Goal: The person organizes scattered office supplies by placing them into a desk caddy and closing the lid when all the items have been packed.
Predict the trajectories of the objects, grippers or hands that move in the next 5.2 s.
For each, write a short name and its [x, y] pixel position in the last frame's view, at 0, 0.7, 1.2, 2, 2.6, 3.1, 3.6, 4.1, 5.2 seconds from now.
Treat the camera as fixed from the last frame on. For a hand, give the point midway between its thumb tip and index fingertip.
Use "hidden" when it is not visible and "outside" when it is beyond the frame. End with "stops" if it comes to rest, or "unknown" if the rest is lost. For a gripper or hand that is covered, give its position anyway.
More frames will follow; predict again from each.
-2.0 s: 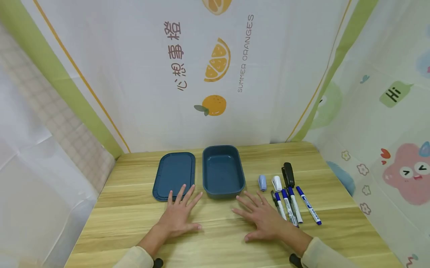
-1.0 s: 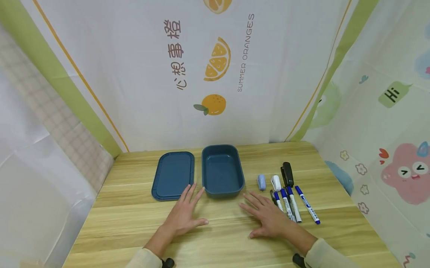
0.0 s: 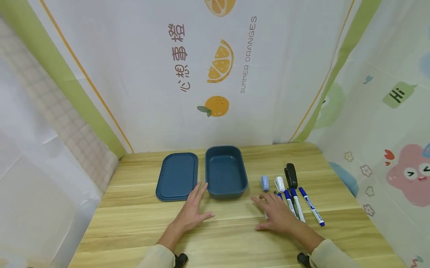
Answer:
small white staple box: hidden [268, 212] [268, 212] [269, 211] [267, 211] [266, 209] [266, 207] [263, 201] [255, 186]
left hand: [207, 199] [208, 193] [208, 191] [208, 185] [207, 185] [207, 183] stops
right hand: [249, 213] [253, 211] [257, 210] [260, 213] [258, 213] [258, 211] [257, 208] [256, 203] [248, 188]

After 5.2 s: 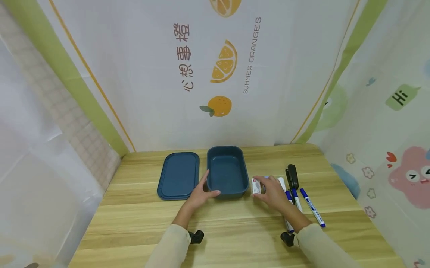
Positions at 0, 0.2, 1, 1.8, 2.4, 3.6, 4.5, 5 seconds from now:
small white staple box: [257, 186] [255, 184] [249, 180] [243, 178] [242, 179] [241, 180] stops
right hand: [250, 188] [248, 185] [242, 180] [236, 179] [236, 179] [235, 181] stops

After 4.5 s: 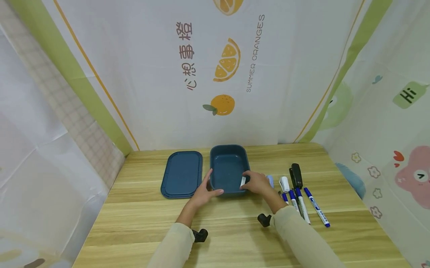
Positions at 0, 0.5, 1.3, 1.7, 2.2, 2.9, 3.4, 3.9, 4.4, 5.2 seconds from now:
right hand: [239, 182] [238, 182] [239, 183] [240, 185] [240, 182] [241, 186] [239, 181] [241, 180] [245, 181] [255, 187]

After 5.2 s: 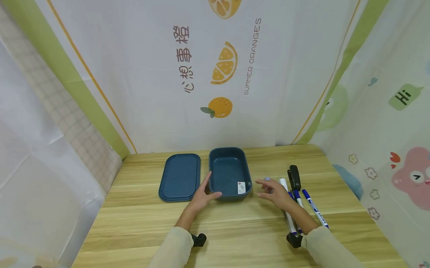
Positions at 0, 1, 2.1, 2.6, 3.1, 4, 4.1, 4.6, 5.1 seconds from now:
white marker with blue cap: [316, 209] [316, 209] [316, 209] [316, 209] [311, 210] [311, 210] [311, 210] [311, 208] [306, 202]
right hand: [254, 189] [276, 190] [300, 196] [303, 201] [301, 203] [302, 202] [302, 203] [303, 201] [298, 195]

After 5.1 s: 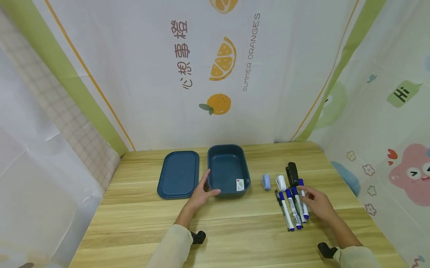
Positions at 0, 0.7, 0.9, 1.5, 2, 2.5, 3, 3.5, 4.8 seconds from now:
white marker with blue cap: [304, 199] [296, 195] [293, 195] [286, 193] [279, 193] [272, 192] [264, 189] [258, 186] [243, 175]
right hand: [296, 192] [289, 189] [287, 188] [279, 188] [272, 188] [265, 187] [257, 184] [251, 181] [237, 170]

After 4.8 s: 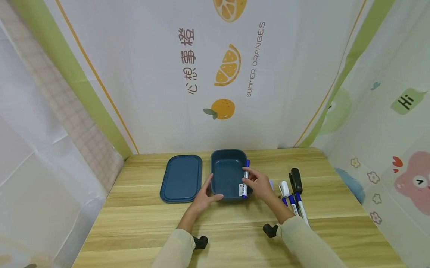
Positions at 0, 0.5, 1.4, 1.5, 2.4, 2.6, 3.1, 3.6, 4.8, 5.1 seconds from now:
white marker with blue cap: [246, 179] [237, 178] [228, 178] [228, 178] [225, 179] [224, 179] [224, 179] [220, 180] [217, 181] [217, 181]
right hand: [240, 174] [231, 173] [222, 172] [221, 172] [218, 174] [217, 175] [216, 175] [217, 175] [232, 177] [240, 178]

